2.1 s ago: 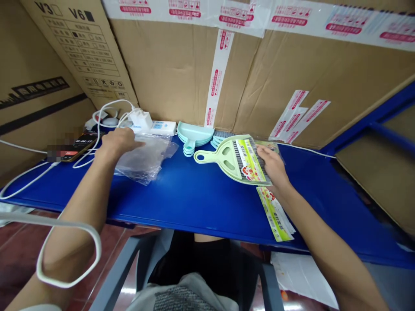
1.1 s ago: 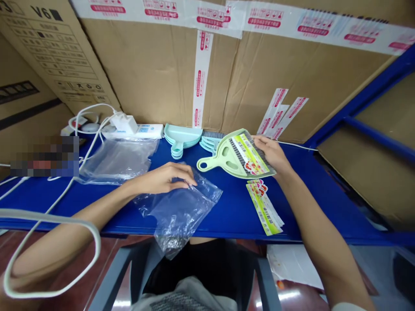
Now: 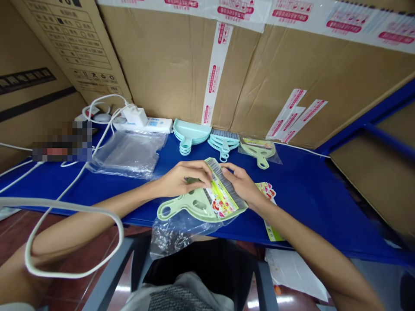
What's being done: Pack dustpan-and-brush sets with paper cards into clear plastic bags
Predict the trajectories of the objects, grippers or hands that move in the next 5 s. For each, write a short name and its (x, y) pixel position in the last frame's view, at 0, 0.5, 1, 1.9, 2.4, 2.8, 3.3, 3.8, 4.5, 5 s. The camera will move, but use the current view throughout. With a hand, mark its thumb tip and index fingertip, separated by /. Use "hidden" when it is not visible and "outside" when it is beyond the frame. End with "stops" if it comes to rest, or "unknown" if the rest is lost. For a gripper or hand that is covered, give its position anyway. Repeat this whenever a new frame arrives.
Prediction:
green dustpan-and-brush set with card: (207, 199) (212, 188) (218, 168) (221, 153) (221, 152) (222, 154) (222, 162) (220, 162) (220, 159) (243, 154)
clear plastic bag: (185, 220) (187, 201) (206, 175) (225, 156) (226, 155) (227, 158) (227, 165) (225, 165) (225, 162) (249, 156)
left hand: (210, 186)/(213, 189) (208, 179)/(213, 186) (181, 139)/(178, 136) (188, 139)/(192, 134) (187, 138)/(192, 142) (188, 139)/(192, 143) (197, 151)/(203, 153) (194, 150)/(205, 150) (192, 148)/(202, 148) (199, 156)/(213, 151)
right hand: (219, 167)/(215, 168) (224, 165)/(219, 160) (243, 152)/(239, 150) (259, 146)/(260, 139) (253, 149)/(261, 146) (254, 148)/(258, 143) (250, 150)/(252, 152) (246, 154)/(242, 152) (256, 142)/(254, 139) (264, 146)/(262, 135)

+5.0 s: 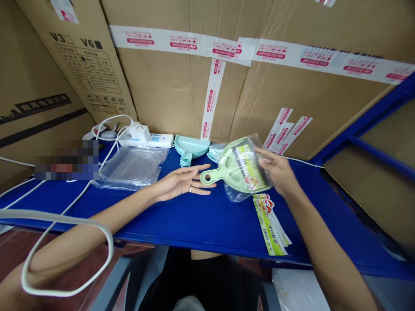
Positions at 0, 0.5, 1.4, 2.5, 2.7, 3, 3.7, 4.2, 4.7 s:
green dustpan-and-brush set with card: (240, 167) (271, 158) (258, 158) (253, 156) (256, 157) stops
clear plastic bag: (245, 168) (273, 157) (258, 157) (253, 155) (256, 156) stops
light blue dustpan: (191, 145) (191, 145) (191, 145) (191, 145) (192, 146) (185, 130) (229, 199) (186, 199) (182, 193)
light blue dustpan: hidden hidden hidden hidden (192, 149) (194, 137) (228, 204) stops
left hand: (198, 170)/(211, 164) (199, 168)/(212, 167) (200, 170)/(213, 171) (190, 165)/(187, 163) (189, 158)/(184, 159) (182, 151)/(174, 157) (230, 249)/(237, 242) (161, 249)/(179, 249) unknown
right hand: (259, 159)/(256, 149) (269, 143)/(263, 143) (257, 171)/(254, 169) (250, 161)/(246, 166) (253, 161)/(249, 166) (257, 160)/(252, 166) (264, 159)/(259, 164) (231, 187)/(227, 178) (228, 201)/(225, 185)

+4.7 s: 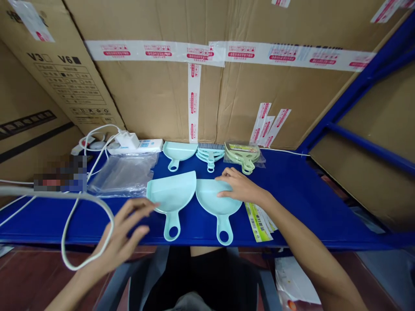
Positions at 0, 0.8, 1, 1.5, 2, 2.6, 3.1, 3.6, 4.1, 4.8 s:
light blue dustpan: (219, 198) (221, 197) (222, 196) (216, 199) (216, 199) (221, 195) (217, 191) (215, 190) (214, 191) (211, 192)
right hand: (218, 196)/(215, 182) (217, 195)/(215, 181) (216, 195)/(214, 181) outside/(123, 217) outside (214, 191)/(210, 180) (213, 186)/(211, 178) (214, 184)/(210, 179) (213, 185)/(211, 179) (219, 177)/(218, 174)

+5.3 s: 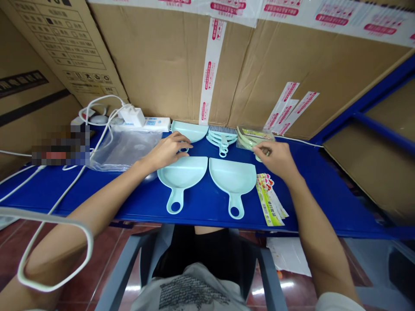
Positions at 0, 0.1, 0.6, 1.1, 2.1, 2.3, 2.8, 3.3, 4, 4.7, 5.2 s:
light blue hand brush: hidden hidden (221, 137) (219, 136) (178, 169) stops
light blue hand brush: (222, 136) (222, 136) (222, 136) (220, 133) (174, 165) (177, 163) (230, 177) (233, 177) (234, 179) stops
left hand: (189, 152)/(194, 149) (190, 151)/(194, 148) (193, 152)/(194, 147) (191, 153)/(193, 146) (157, 109)/(165, 122) (158, 114)/(163, 123) (166, 122)/(168, 131) (169, 124)/(170, 133) (171, 127)/(171, 136) stops
right hand: (254, 148)/(254, 154) (246, 151)/(247, 158) (237, 151)/(234, 150) (223, 143)/(228, 151) (172, 200)/(181, 198) (184, 178)/(184, 182) (246, 213)/(243, 211) (235, 209)/(229, 198) (239, 207)/(225, 193) (222, 229)/(221, 202) (171, 210)/(173, 183)

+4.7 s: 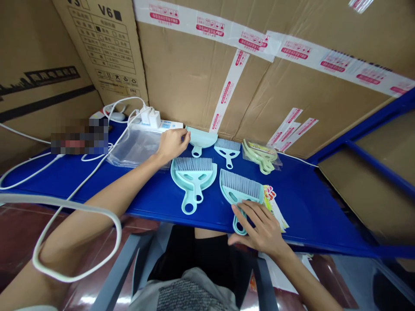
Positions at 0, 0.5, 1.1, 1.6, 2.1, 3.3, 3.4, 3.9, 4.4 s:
yellow-green paper card: hidden hidden hidden hidden hidden (277, 208) (277, 208) (275, 206) (276, 197)
yellow-green paper card: (272, 206) (272, 206) (272, 206) (272, 206) (272, 206) (272, 206) (272, 206) (275, 205) (281, 200)
yellow-green paper card: hidden hidden hidden hidden hidden (281, 211) (281, 211) (277, 209) (271, 195)
left hand: (189, 134)/(185, 142) (188, 134)/(186, 142) (190, 136)/(187, 144) (191, 137)/(187, 145) (194, 140)/(189, 148) (205, 202)/(223, 169) (205, 201)/(223, 170) (209, 194)/(226, 167) (211, 142)/(208, 148)
right hand: (228, 235)/(230, 208) (183, 211)/(189, 186) (188, 204)/(185, 194) (185, 205)/(182, 202) (177, 223)/(179, 214) (243, 247)/(239, 197) (264, 215)/(264, 188) (266, 198)/(271, 183) (280, 188)/(278, 188)

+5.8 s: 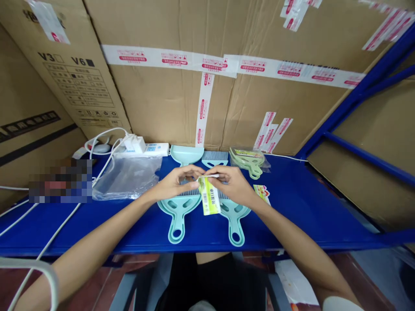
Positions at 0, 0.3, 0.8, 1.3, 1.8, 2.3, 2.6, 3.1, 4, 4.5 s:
yellow-green paper card: (203, 187) (200, 177) (177, 183) (181, 184) (183, 185) stops
yellow-green paper card: (210, 196) (213, 186) (234, 173) (231, 187) (229, 186) (227, 187) stops
left hand: (200, 185)/(205, 174) (200, 179)/(198, 176) (187, 178)/(192, 172) (186, 195)/(196, 181) (187, 191)/(196, 181) (187, 191)/(198, 181) (189, 192)/(198, 183) (189, 192)/(197, 184) (185, 186)/(188, 177) (184, 190)/(190, 179)
right hand: (208, 179)/(203, 179) (211, 175)/(206, 170) (240, 166)/(246, 163) (234, 190)/(229, 182) (230, 193)/(222, 180) (226, 193)/(219, 180) (226, 189)/(218, 179) (227, 194)/(218, 182) (234, 172)/(228, 170) (232, 174)/(225, 170)

